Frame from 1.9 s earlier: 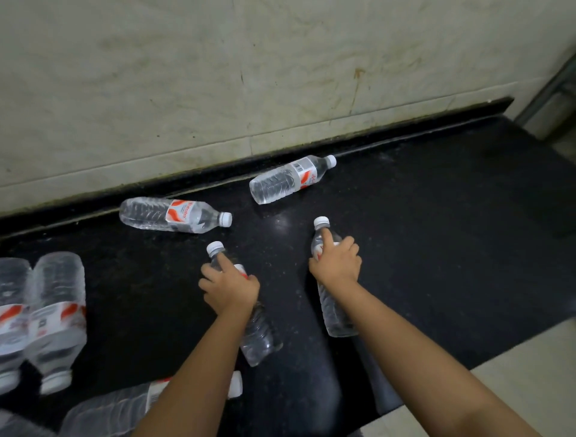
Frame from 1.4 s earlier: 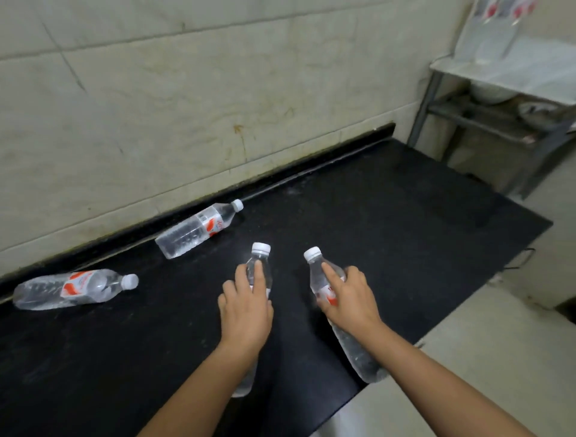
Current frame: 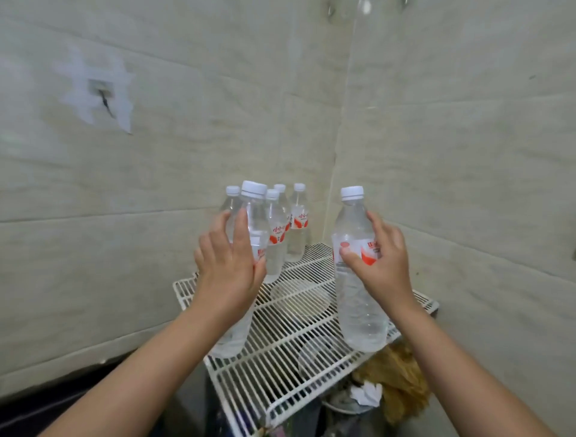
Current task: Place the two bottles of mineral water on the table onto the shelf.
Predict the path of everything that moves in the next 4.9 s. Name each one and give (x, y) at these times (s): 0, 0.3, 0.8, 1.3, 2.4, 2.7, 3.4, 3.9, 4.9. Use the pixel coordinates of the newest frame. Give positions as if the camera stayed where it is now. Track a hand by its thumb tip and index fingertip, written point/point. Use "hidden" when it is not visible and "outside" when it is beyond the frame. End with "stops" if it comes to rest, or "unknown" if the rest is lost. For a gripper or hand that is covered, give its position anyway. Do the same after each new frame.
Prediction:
white-capped water bottle: (241, 270) (290, 248) (298, 255) (299, 259) (308, 263) (309, 262) (299, 232) (303, 233) hidden
white-capped water bottle: (358, 270) (346, 240) (342, 247) (341, 250) (352, 256) (349, 257) (323, 227) (317, 227) hidden
left hand: (264, 252)/(239, 209) (305, 232)/(284, 206) (308, 259)/(295, 225) (300, 228)/(297, 213) (318, 214)/(298, 211) (320, 212)/(303, 207) (303, 195)/(291, 195) (301, 202)/(296, 190) unknown
right hand: (340, 244)/(359, 207) (332, 229)/(342, 201) (326, 250)/(343, 216) (337, 220)/(326, 200) (333, 211)/(360, 212) (337, 214)/(350, 214) (313, 196)/(323, 197) (309, 201)/(313, 189) unknown

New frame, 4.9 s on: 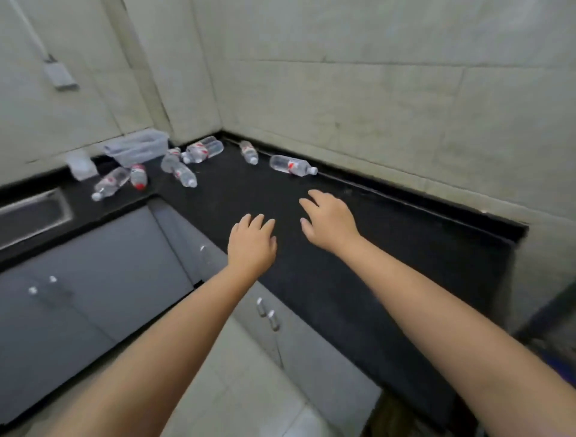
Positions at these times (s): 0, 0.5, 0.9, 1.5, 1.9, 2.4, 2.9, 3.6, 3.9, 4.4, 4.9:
white-capped water bottle: (248, 152) (248, 152) (248, 152) (248, 152) (249, 152) (243, 169) (239, 179) (235, 178) (246, 179) (282, 182) outside
white-capped water bottle: (292, 166) (292, 166) (292, 166) (292, 166) (295, 169) (263, 194) (260, 199) (235, 219) (248, 230) (316, 323) outside
left hand: (272, 233)/(269, 217) (196, 244)/(195, 232) (199, 195)/(197, 188) (231, 158)/(237, 151) (249, 154)/(259, 147) (250, 168)/(251, 162) (248, 175)/(248, 170) (240, 177)/(247, 167) (250, 179)/(262, 163) (290, 181)/(311, 144) outside
right hand: (309, 234)/(310, 217) (225, 239)/(233, 229) (236, 188)/(245, 182) (263, 170)/(272, 167) (276, 166)/(283, 155) (243, 197)/(242, 188) (254, 180)/(270, 181) (234, 197)/(252, 199) (243, 203)/(258, 202) (282, 249)/(323, 229) unknown

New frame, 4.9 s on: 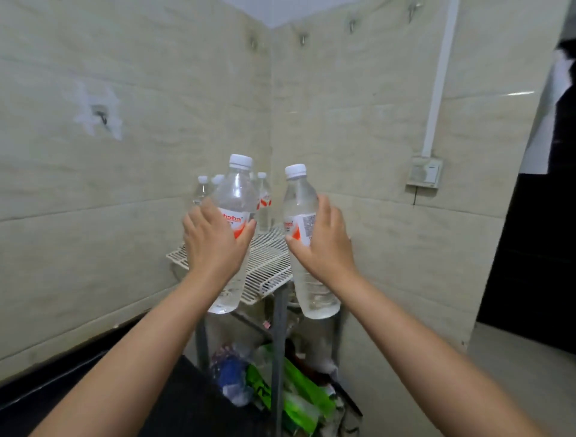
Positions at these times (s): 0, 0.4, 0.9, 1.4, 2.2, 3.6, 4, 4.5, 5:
white-capped water bottle: (231, 234) (251, 207) (239, 217) (248, 214) (251, 212) (243, 211) (242, 210) hidden hidden
white-capped water bottle: (308, 243) (286, 204) (266, 214) (273, 213) (273, 213) (255, 210) (258, 208) hidden hidden
left hand: (250, 219)/(206, 203) (261, 196)/(229, 185) (248, 212)/(227, 205) (245, 188)/(223, 179) (244, 184)/(233, 174) (237, 186)/(223, 175) (221, 185)/(212, 173) (43, 383)/outside unknown
right hand: (290, 229)/(316, 190) (275, 194)/(287, 176) (259, 209)/(266, 187) (267, 191)/(258, 181) (264, 187)/(261, 186) (243, 186)/(237, 181) (242, 191)/(236, 182) (104, 327)/(87, 312) unknown

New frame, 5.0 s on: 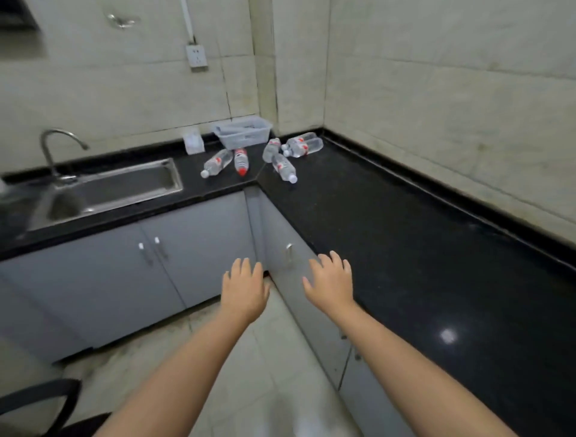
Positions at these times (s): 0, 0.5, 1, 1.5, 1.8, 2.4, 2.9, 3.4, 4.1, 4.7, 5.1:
white-capped water bottle: (217, 163) (217, 163) (217, 163) (215, 164) (213, 167) (210, 163) (203, 168) (203, 168) (240, 155) (373, 201) outside
red-capped water bottle: (241, 161) (241, 161) (241, 161) (239, 162) (243, 168) (243, 168) (235, 170) (243, 175) (260, 169) (371, 270) outside
left hand: (268, 279)/(257, 257) (232, 220)/(226, 210) (223, 171)/(220, 164) (221, 161)/(216, 154) (216, 164)/(217, 159) (211, 156)/(217, 158) (207, 165)/(208, 156) (210, 162)/(205, 155) (238, 166)/(242, 146) (366, 227)/(376, 181) outside
right hand: (302, 309)/(313, 286) (265, 220)/(272, 215) (260, 173)/(266, 171) (237, 158)/(246, 155) (232, 162)/(246, 154) (229, 167)/(231, 163) (232, 169)/(223, 164) (235, 163)/(251, 154) (252, 164)/(265, 142) (371, 251)/(405, 209) unknown

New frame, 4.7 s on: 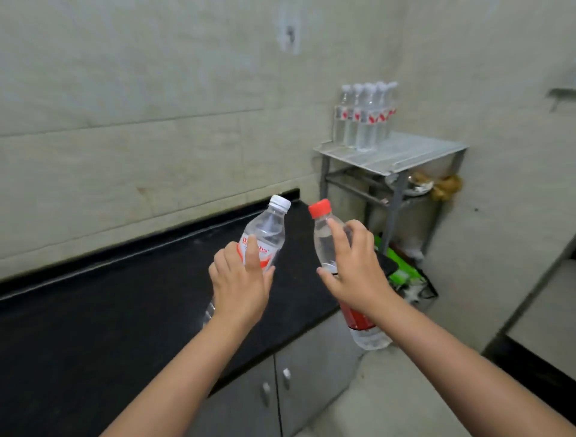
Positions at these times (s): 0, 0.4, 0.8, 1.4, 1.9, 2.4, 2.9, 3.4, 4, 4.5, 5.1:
white-capped water bottle: (248, 261) (370, 156) (402, 102) (416, 105) (419, 109) (414, 113) (416, 113) (421, 112) (426, 112) (412, 106) (415, 104)
red-capped water bottle: (349, 275) (446, 175) (451, 112) (444, 98) (434, 107) (431, 108) (442, 108) (446, 108) (446, 110) (428, 101) (427, 101)
left hand: (265, 283)/(244, 242) (366, 181)/(358, 147) (396, 126)/(390, 99) (405, 112)/(397, 97) (408, 120)/(400, 107) (404, 93)/(400, 84) (408, 94)/(398, 86) (414, 94)/(403, 88) (420, 89)/(410, 85) (404, 89)/(396, 88) (400, 89)/(393, 88)
right hand: (317, 277)/(328, 222) (416, 172)/(436, 131) (429, 112)/(444, 80) (419, 105)/(423, 83) (413, 115)/(419, 98) (417, 94)/(412, 91) (423, 94)/(423, 92) (430, 95)/(427, 91) (428, 93)/(427, 89) (409, 89)/(410, 88) (406, 92)/(403, 84)

